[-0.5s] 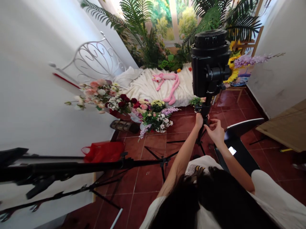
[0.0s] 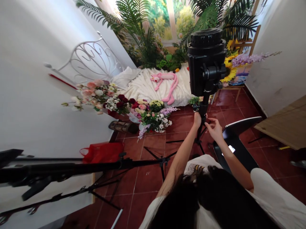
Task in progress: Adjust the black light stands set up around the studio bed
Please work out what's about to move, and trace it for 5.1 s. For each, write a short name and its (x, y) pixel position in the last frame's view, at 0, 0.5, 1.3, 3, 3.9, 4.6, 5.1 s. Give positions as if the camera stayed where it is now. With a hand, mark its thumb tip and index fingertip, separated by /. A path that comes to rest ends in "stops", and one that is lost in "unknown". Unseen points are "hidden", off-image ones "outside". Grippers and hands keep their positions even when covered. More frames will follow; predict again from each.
black light stand with boxy spotlight: (205, 104) (187, 132) stops
black light stand with round lamp shade: (69, 170) (69, 170) (69, 170) (63, 166) (62, 165) (65, 163) (49, 174)
left hand: (202, 109)/(206, 114) (175, 142)/(180, 143) (110, 166)/(121, 159) stops
right hand: (205, 123)/(209, 120) (200, 124)/(204, 130) (171, 142)/(177, 141) (129, 149)/(126, 151) (124, 152)/(125, 153) (127, 148)/(125, 151) (124, 162)/(108, 149)

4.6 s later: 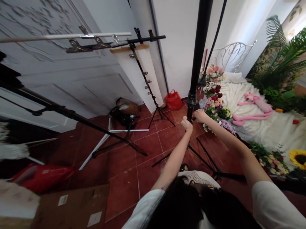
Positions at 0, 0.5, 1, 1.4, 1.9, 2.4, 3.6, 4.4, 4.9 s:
black light stand with round lamp shade: (191, 101) (191, 100) (192, 98) (192, 103) (191, 109) (190, 110) stops
right hand: (196, 119)/(193, 118) (192, 125)/(196, 111) (179, 92)/(186, 89) (182, 102)/(187, 101) (182, 113)/(187, 111) (192, 127)/(194, 118) (192, 117)/(193, 117) (195, 118)/(196, 118) (193, 116)/(197, 118)

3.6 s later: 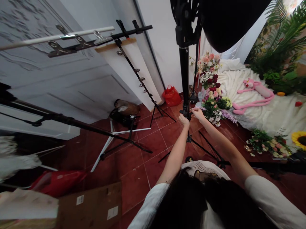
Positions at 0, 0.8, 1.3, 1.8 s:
right hand: (190, 110)/(191, 110) (193, 111)/(195, 111) (191, 109)/(196, 111) (198, 119)/(201, 121)

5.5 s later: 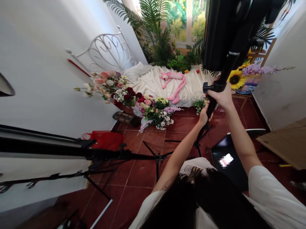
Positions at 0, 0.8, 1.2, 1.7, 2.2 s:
right hand: (203, 89)/(209, 83) (204, 128)/(214, 133) (209, 124)/(210, 134) (202, 129)/(213, 133) (203, 125)/(211, 133)

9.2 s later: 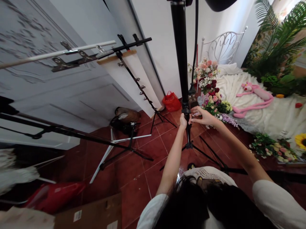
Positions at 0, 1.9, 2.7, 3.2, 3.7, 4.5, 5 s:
black light stand with boxy spotlight: (284, 176) (284, 176) (284, 176) (284, 176) (284, 176) (284, 176) outside
left hand: (182, 108)/(189, 119) (183, 108)/(189, 119) (184, 109)/(189, 119) (184, 108)/(190, 119) (186, 126)/(188, 123) (282, 159)/(282, 168) (299, 159)/(292, 176)
right hand: (190, 121)/(189, 112) (194, 119)/(193, 116) (191, 116)/(193, 117) (193, 116)/(194, 118) (222, 147)/(220, 144) (263, 182)/(266, 178) (270, 181)/(268, 180)

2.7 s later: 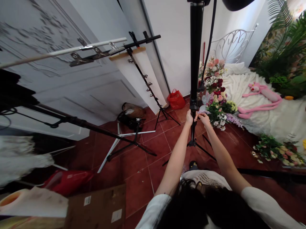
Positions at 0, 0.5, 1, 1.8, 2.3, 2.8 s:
black light stand with boxy spotlight: (284, 176) (284, 176) (284, 176) (284, 176) outside outside
left hand: (190, 106)/(195, 116) (190, 105)/(195, 116) (191, 123)/(193, 120) (288, 161)/(288, 169) outside/(299, 178) (303, 160)/(298, 176)
right hand: (196, 114)/(199, 115) (198, 114)/(199, 116) (226, 145)/(223, 143) (267, 182)/(271, 178) (274, 182)/(272, 180) (281, 183)/(276, 183)

